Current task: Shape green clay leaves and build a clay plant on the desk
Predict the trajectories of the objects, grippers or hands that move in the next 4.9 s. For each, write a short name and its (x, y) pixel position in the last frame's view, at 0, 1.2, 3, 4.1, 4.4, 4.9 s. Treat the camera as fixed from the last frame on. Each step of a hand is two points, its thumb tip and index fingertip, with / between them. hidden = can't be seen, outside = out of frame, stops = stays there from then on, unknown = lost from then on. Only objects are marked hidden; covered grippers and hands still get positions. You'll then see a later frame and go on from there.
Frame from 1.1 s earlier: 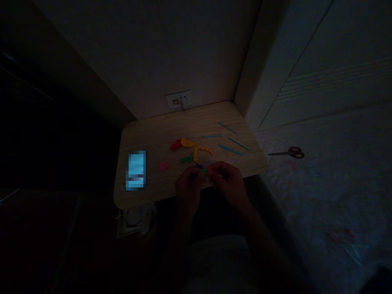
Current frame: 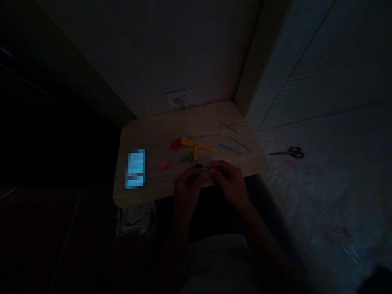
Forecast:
green clay leaf: (205, 170) hidden (225, 171) (211, 175) stops
left hand: (206, 172)/(204, 172) (210, 176)/(204, 171) (227, 184)/(235, 176) (210, 175)/(212, 170) (213, 180)/(208, 179) (205, 175)/(208, 171)
right hand: (208, 170)/(207, 169) (206, 174)/(207, 171) (230, 162)/(224, 129) (225, 169)/(215, 166) (223, 169)/(215, 168) (211, 175)/(205, 179)

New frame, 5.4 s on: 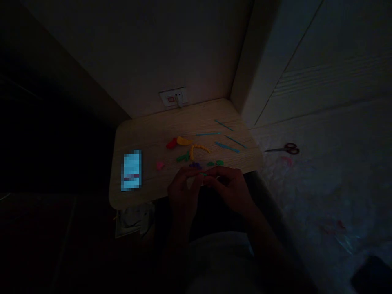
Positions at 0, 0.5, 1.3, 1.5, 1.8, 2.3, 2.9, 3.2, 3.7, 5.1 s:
green clay leaf: (204, 172) (203, 173) (202, 174) (201, 175) (201, 174) (200, 175) (196, 174) (198, 173) hidden (222, 169)
left hand: (204, 173)/(203, 175) (203, 174)/(204, 174) (208, 180)/(205, 176) (208, 181)/(205, 176) (203, 179)/(203, 175) (201, 176)/(199, 177) (201, 174)/(199, 175) (201, 174)/(202, 171) (204, 175)/(198, 173) (206, 179)/(210, 181)
right hand: (203, 179)/(202, 181) (203, 178)/(202, 181) (205, 176)/(205, 185) (203, 178)/(204, 185) (205, 177)/(204, 184) (202, 178)/(201, 178) (202, 179)/(198, 178) (202, 178)/(200, 180) (205, 176)/(202, 177) (229, 165)/(219, 157)

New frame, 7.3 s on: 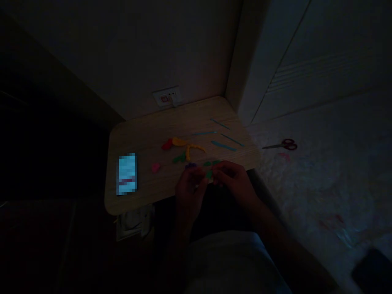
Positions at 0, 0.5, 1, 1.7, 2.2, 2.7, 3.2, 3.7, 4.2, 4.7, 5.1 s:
green clay leaf: (209, 174) (207, 173) (209, 172) (211, 171) (213, 175) (209, 180) (206, 182) (205, 180) (206, 180) (206, 179) (209, 177)
left hand: (207, 178)/(201, 171) (201, 186)/(206, 186) (216, 195)/(217, 174) (212, 196)/(214, 174) (215, 184)/(212, 171) (213, 184)/(211, 178) (211, 184)/(208, 180) (208, 181)/(200, 173) (209, 182)/(196, 178) (209, 181)/(195, 179) (198, 179)/(199, 174)
right hand: (211, 172)/(212, 171) (212, 168)/(210, 170) (221, 162)/(218, 164) (215, 170)/(213, 169) (217, 174)/(220, 176) (213, 178)/(214, 177) (207, 182)/(212, 181) (207, 181)/(211, 181) (207, 180)/(211, 180) (207, 181)/(211, 181) (211, 177)/(215, 176)

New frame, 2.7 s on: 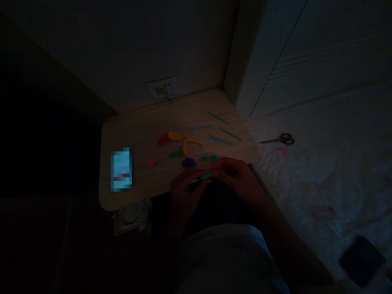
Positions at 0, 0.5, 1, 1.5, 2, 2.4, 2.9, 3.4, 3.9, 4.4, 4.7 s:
left hand: (210, 179)/(208, 173) (208, 179)/(205, 175) (205, 176)/(197, 168) (206, 177)/(193, 173) (206, 176)/(192, 174) (195, 174)/(196, 169) (206, 175)/(204, 174) (204, 171)/(198, 171) (203, 174)/(194, 165) (209, 182)/(202, 173) (208, 181)/(203, 180)
right hand: (211, 173)/(212, 172) (204, 177)/(209, 176) (204, 176)/(208, 176) (204, 175)/(208, 175) (204, 176)/(208, 175) (208, 172)/(212, 171) (205, 176)/(206, 176) (223, 154)/(226, 154) (209, 170)/(206, 173) (203, 175)/(207, 180) (204, 175)/(208, 181)

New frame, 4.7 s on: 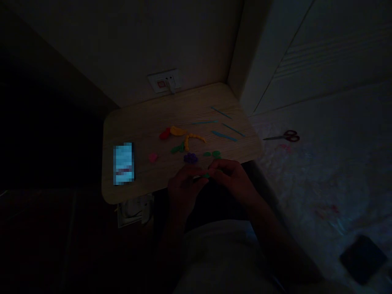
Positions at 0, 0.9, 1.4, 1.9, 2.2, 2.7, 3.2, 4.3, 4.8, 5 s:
green clay leaf: (206, 176) (204, 172) (206, 171) (206, 172) (207, 170) (206, 171) (206, 169) (205, 168) (208, 167) (208, 166)
left hand: (210, 177)/(204, 175) (203, 172)/(202, 178) (205, 171)/(201, 173) (205, 172)/(202, 175) (203, 172)/(201, 175) (205, 172)/(199, 169) (206, 173)/(203, 169) (206, 172)/(196, 169) (203, 170)/(198, 165) (207, 170)/(204, 165)
right hand: (205, 171)/(210, 176) (205, 172)/(203, 171) (205, 170)/(205, 169) (206, 170)/(207, 172) (207, 168)/(209, 173) (208, 168)/(207, 171) (210, 165)/(211, 171) (207, 170)/(206, 172) (212, 164)/(211, 168) (212, 166)/(211, 169)

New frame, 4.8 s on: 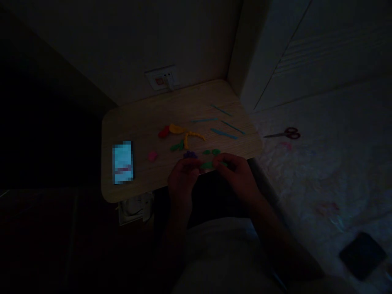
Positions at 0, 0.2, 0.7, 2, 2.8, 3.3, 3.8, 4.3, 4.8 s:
green clay leaf: (208, 165) (208, 165) (209, 154) hidden hidden (206, 157) stops
green clay leaf: hidden hidden hidden hidden (218, 158) (216, 158) (208, 165) (205, 165) (204, 166)
left hand: (202, 168)/(198, 163) (207, 168)/(203, 163) (188, 159)/(190, 157) (214, 180)/(215, 164) (218, 181)/(218, 160) (209, 177)/(209, 167) (205, 165)/(202, 164) (205, 166)/(202, 165) (202, 166)/(199, 167)
right hand: (212, 163)/(211, 166) (212, 164)/(211, 167) (215, 155)/(212, 157) (212, 154)/(213, 156) (230, 147)/(222, 143) (215, 159)/(214, 156) (206, 162)/(204, 160) (205, 165)/(205, 166) (206, 164)/(204, 169)

